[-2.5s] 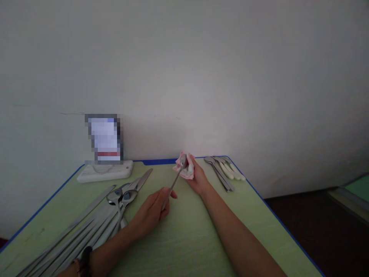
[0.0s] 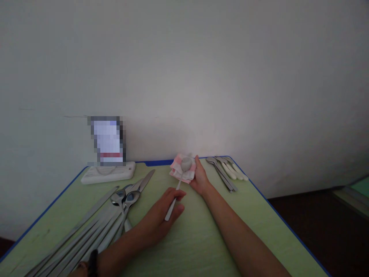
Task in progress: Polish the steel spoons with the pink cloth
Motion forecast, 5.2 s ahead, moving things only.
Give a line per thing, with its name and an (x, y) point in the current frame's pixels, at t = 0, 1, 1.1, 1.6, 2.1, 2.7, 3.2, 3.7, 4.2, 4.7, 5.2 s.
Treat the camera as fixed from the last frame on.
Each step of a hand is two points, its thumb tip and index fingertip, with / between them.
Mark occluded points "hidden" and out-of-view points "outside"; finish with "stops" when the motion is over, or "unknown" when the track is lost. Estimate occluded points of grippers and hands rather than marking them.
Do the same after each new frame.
left hand: (182, 207)/(186, 197) (182, 217)/(191, 200) (182, 218)/(192, 203) (181, 216)/(192, 206) (180, 216)/(190, 206) (180, 215)/(191, 199) (181, 218)/(190, 202) (185, 221)/(195, 206) (183, 222)/(191, 206) (183, 219)/(192, 207) (183, 218)/(191, 207)
right hand: (193, 155)/(180, 156) (192, 155)/(181, 158) (195, 156)/(184, 156) (201, 156)/(190, 155) (190, 157)/(180, 157) (188, 156)/(179, 157) (189, 157)/(180, 159) (191, 155)/(183, 156) (180, 163)/(178, 164) (185, 158)/(181, 160) (190, 159)/(186, 157)

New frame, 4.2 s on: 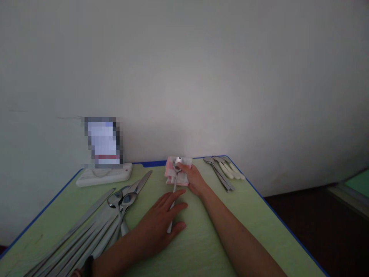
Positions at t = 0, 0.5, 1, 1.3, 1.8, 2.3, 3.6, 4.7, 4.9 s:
pink and white cloth: (177, 172) (179, 169) (179, 166) (176, 169) (180, 169) (181, 168) (181, 165) (179, 169) (175, 170)
left hand: (181, 223)/(189, 206) (181, 220)/(190, 208) (181, 218)/(189, 207) (180, 218)/(190, 209) (177, 216)/(189, 212) (172, 207)/(184, 201) unknown
right hand: (178, 163)/(176, 164) (183, 158)/(179, 160) (188, 159)/(184, 157) (179, 163)/(177, 162) (180, 161)/(180, 163) (182, 161)/(182, 159) (189, 153)/(180, 156) (182, 160)/(180, 165) (177, 161)/(175, 166)

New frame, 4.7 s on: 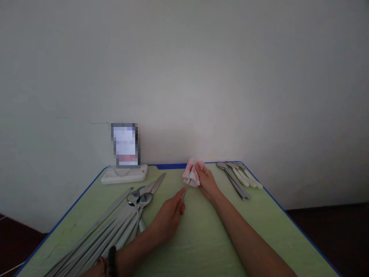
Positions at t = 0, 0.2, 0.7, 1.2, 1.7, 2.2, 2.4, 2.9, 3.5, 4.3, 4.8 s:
steel spoon: (187, 186) (184, 186) (188, 188) (185, 187) (195, 185) (191, 182) (191, 182) (190, 184) (187, 183) (188, 185) (189, 187)
pink and white cloth: (192, 173) (188, 174) (194, 171) (187, 175) (205, 168) (196, 171) (195, 171) (192, 172) (188, 175) stops
left hand: (184, 199)/(188, 189) (183, 197)/(186, 185) (185, 202)/(188, 189) (184, 198)/(186, 188) (189, 201)/(191, 211) (187, 198)/(190, 201) (188, 199)/(191, 200) (191, 202)/(191, 198) (189, 202)/(190, 196) (190, 203)/(191, 198) (193, 204)/(185, 219)
right hand: (195, 164)/(193, 169) (191, 166)/(188, 170) (197, 164)/(195, 166) (190, 166)/(187, 169) (206, 160)/(204, 162) (199, 162)/(196, 166) (198, 162)/(194, 166) (196, 163)/(192, 167) (189, 168)/(188, 174) stops

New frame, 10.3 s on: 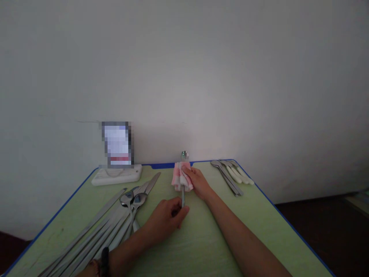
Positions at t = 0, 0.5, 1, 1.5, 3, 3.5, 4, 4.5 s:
pink and white cloth: (182, 176) (187, 172) (192, 169) (191, 169) (190, 172) stops
left hand: (188, 206)/(182, 216) (187, 207)/(180, 216) (183, 216)/(184, 223) (186, 203)/(187, 213) (184, 203)/(185, 184) (185, 205)/(184, 185) (185, 208)/(186, 186) (186, 215)/(186, 186)
right hand: (183, 167)/(182, 175) (189, 162)/(186, 167) (192, 162)/(192, 161) (198, 158)/(193, 159) (193, 158)/(186, 162) (189, 163)/(185, 165) stops

